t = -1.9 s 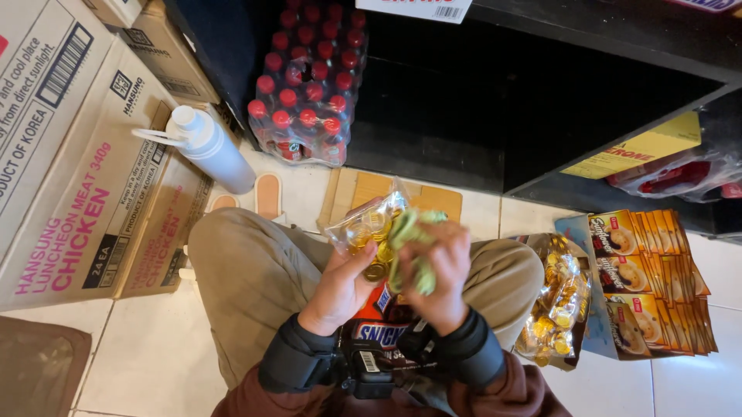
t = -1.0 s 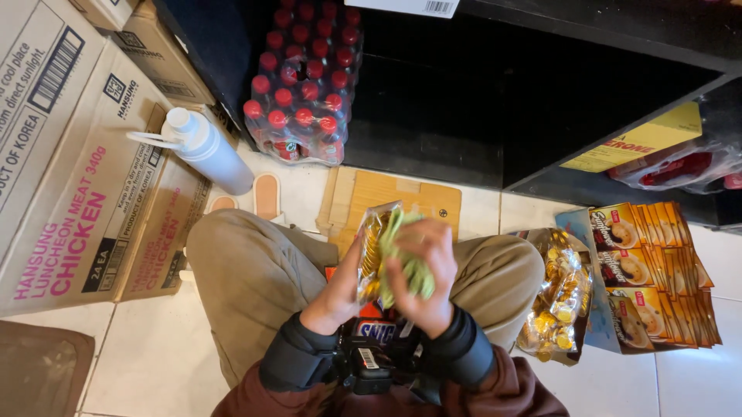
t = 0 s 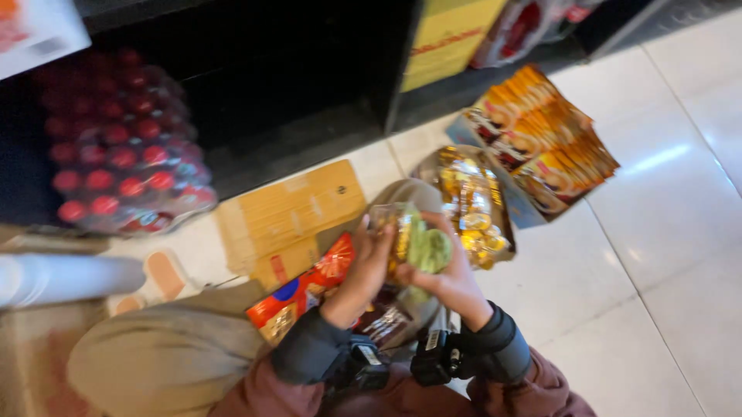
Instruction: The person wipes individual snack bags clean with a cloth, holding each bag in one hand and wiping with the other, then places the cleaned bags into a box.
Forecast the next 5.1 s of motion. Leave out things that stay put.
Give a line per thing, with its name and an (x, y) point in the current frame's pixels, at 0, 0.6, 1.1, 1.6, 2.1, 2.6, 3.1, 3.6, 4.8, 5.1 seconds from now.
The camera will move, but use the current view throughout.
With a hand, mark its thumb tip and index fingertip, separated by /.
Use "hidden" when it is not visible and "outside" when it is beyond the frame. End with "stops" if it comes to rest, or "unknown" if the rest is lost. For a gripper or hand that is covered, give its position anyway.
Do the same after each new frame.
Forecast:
green cloth: (427, 249) (581, 222) (614, 250) (553, 293) (499, 295) stops
clear bag of gold coins: (394, 237) (469, 216) (478, 246) (479, 242) (479, 246) (476, 248) (474, 244) (469, 234) (448, 236) (448, 236)
small packet of gold coins: hidden hidden hidden (525, 258) (523, 244) (523, 247) (505, 230) (502, 237) hidden hidden
left hand: (386, 226)/(385, 214) (480, 225)/(483, 225) (464, 217)/(464, 226) (462, 211)/(464, 222) (463, 211)/(464, 220) (462, 213)/(463, 223) (460, 210)/(462, 219) (473, 213)/(442, 199) (447, 181)/(447, 183) (354, 150)/(371, 141)
right hand: (400, 277)/(412, 223) (491, 240)/(509, 215) (523, 250)/(528, 237) (521, 287)/(529, 271) (521, 267)/(529, 245) (520, 252)/(525, 241) (509, 239)/(517, 222) (511, 251)/(513, 233) (532, 242)/(546, 233) (527, 240)/(525, 237)

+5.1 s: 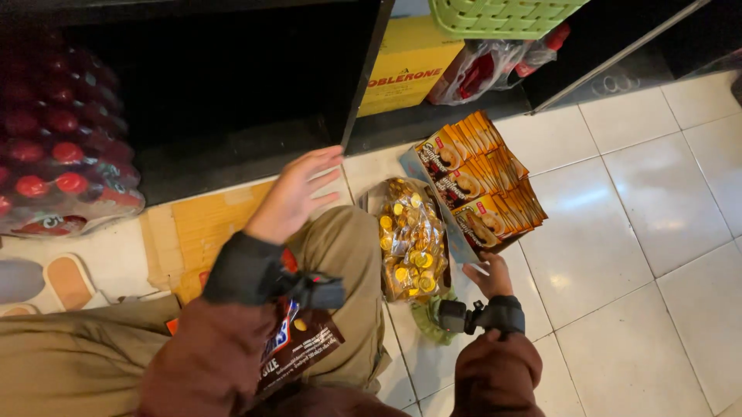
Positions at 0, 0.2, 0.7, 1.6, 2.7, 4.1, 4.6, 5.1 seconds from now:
light blue cardboard box: (466, 195) (467, 193) (472, 184) (158, 204) (167, 181) (157, 170) (166, 133) (226, 118)
bunch of sunflower seed packets: (481, 180) (481, 179) (488, 169) (155, 160) (205, 142) (163, 99) stops
left hand: (321, 159)/(338, 151) (249, 190)/(269, 174) (148, 212)/(167, 199) (29, 234)/(58, 202) (80, 197)/(114, 202) (68, 167)/(78, 171) (108, 229)/(62, 184) (195, 257)/(168, 204)
right hand: (483, 254)/(482, 251) (480, 243)/(474, 237) (500, 254)/(495, 244) (344, 214)/(330, 207) (268, 164)/(277, 169) (270, 127)/(265, 101) (332, 170)/(344, 128) (433, 199)/(413, 183)

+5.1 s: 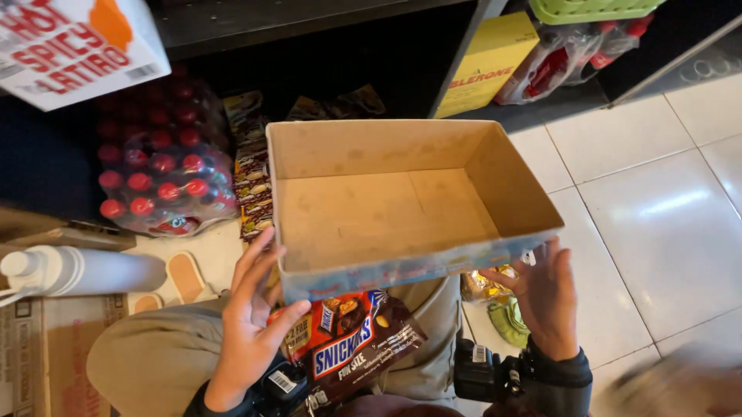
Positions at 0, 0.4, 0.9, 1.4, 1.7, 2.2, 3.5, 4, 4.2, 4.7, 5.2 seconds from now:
green cloth: (508, 320) (508, 320) (508, 320) (508, 320) (508, 320) (508, 320) (508, 320) (508, 320) (508, 320) (513, 340) (497, 293)
box of gold coin bags: (487, 281) (487, 281) (487, 281) (545, 231) (556, 196) (585, 199) stops
light blue cardboard box: (406, 208) (366, 209) (321, 209) (318, 222) (318, 223) (385, 238) (576, 316) (551, 283) (528, 266) stops
left hand: (303, 302)/(281, 247) (303, 310)/(270, 281) (282, 308)/(243, 285) (271, 319)/(232, 297) (270, 322)/(232, 300) (314, 325)/(287, 294) (339, 319)/(323, 250) (329, 317)/(318, 256) (326, 314)/(315, 254) (316, 299)/(310, 251) (250, 253)/(247, 240)
right hand: (562, 250)/(530, 225) (568, 260)/(552, 233) (527, 330)/(519, 325) (519, 296)/(506, 295) (556, 277)/(534, 269) (628, 267)/(594, 245) (666, 391)/(649, 377) (607, 350)/(604, 344) (587, 350)/(585, 350) (505, 353)/(534, 341) (523, 305)/(529, 287)

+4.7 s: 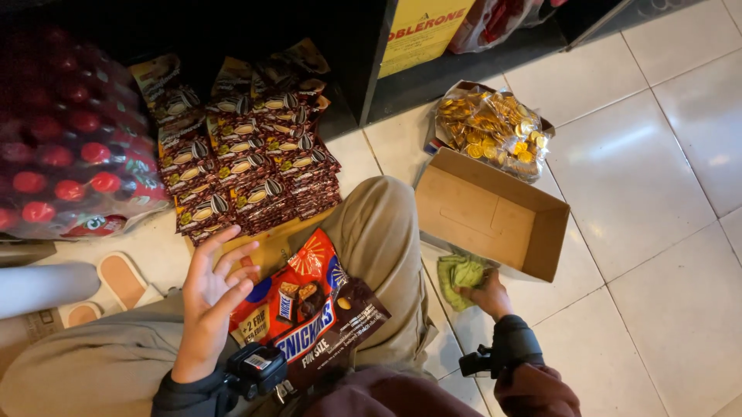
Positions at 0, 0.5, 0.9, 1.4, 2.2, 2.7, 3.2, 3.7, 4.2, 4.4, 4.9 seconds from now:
green cloth: (460, 278) (383, 256) (381, 256) (118, 205) (66, 232) (22, 355) (34, 346) (69, 298) (52, 369) (69, 306) (61, 362)
sunflower seed packet: hidden hidden hidden hidden (128, 224) (91, 267) (107, 302) (123, 306) (106, 294) (131, 309) (117, 286)
left hand: (247, 281)/(231, 232) (171, 244)/(164, 230) (160, 236)/(152, 232) (149, 238)/(158, 233) (151, 233)/(144, 228) (113, 307)/(128, 269) (84, 334)/(134, 286) (77, 361)/(134, 287) (73, 356)/(136, 294) (96, 348)/(147, 289) (92, 342)/(134, 297)
right hand: (460, 287)/(485, 270) (470, 241)/(473, 223) (477, 226)/(481, 214) (316, 205)/(300, 178) (141, 239)/(156, 188) (162, 322)/(122, 293) (153, 336)/(83, 319) (111, 325)/(48, 298) (123, 358)/(72, 336) (110, 326)/(60, 298) (135, 340)/(81, 323)

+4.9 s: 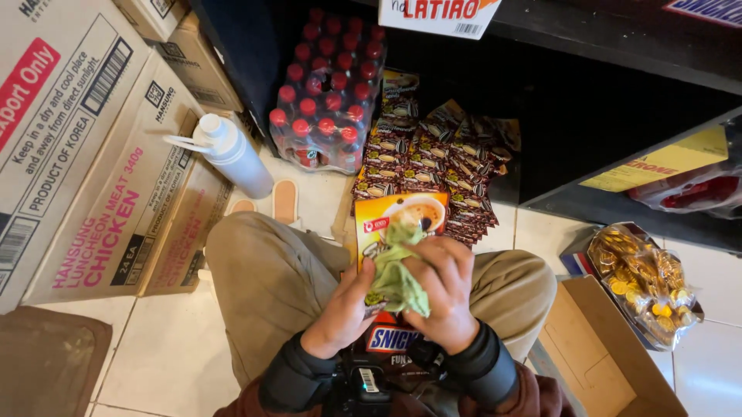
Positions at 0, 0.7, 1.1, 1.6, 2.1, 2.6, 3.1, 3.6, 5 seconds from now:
green cloth: (398, 272) (388, 300) (399, 276) (445, 317) outside outside outside outside (565, 286)
sunflower seed packet: (400, 241) (384, 260) (370, 296) (390, 283) (521, 411) (589, 404) (574, 388) (572, 371) hidden
left hand: (364, 261)/(395, 254) (391, 268)/(409, 241) (367, 273)/(407, 260) (422, 293)/(451, 280) (611, 401)/(604, 370) outside/(610, 383) (592, 414)/(579, 385) (601, 401)/(594, 383) (399, 214)/(400, 216)
right hand: (399, 288)/(406, 256) (379, 315)/(394, 288) (381, 298)/(396, 270) (417, 337)/(445, 303) outside outside outside outside (568, 288)/(569, 260)

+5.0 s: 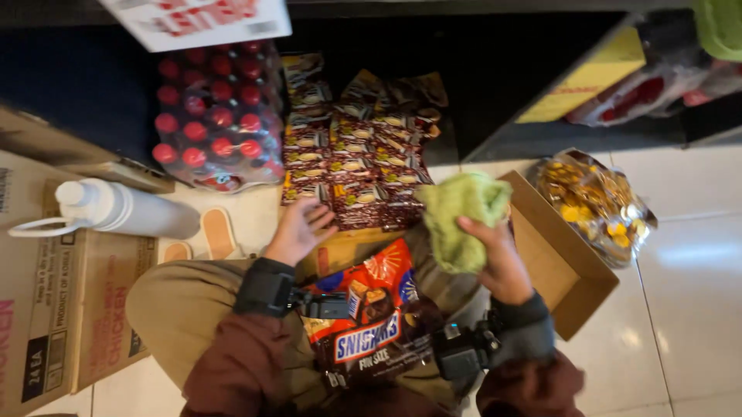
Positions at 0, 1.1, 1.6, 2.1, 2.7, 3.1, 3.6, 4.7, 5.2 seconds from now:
green cloth: (464, 218) (376, 219) (379, 243) (283, 301) (304, 282) (379, 253) outside (279, 281) (252, 231)
sunflower seed packet: hidden (332, 178) (268, 239) (286, 242) (288, 247) (340, 262) (600, 380) (284, 202) (263, 195)
left hand: (312, 199)/(317, 200) (308, 226)/(320, 219) (255, 255)/(271, 231) (255, 274)/(299, 257) (283, 287)/(308, 253) (345, 290)/(358, 280) (581, 403)/(571, 402) (249, 242)/(284, 224) (238, 242)/(267, 215)
right hand: (464, 220)/(462, 191) (385, 211)/(369, 204) (365, 258)/(366, 231) (293, 324)/(268, 287) (300, 299)/(297, 272) (370, 281)/(365, 259) (531, 327)/(555, 310) (279, 314)/(272, 260) (254, 266)/(237, 216)

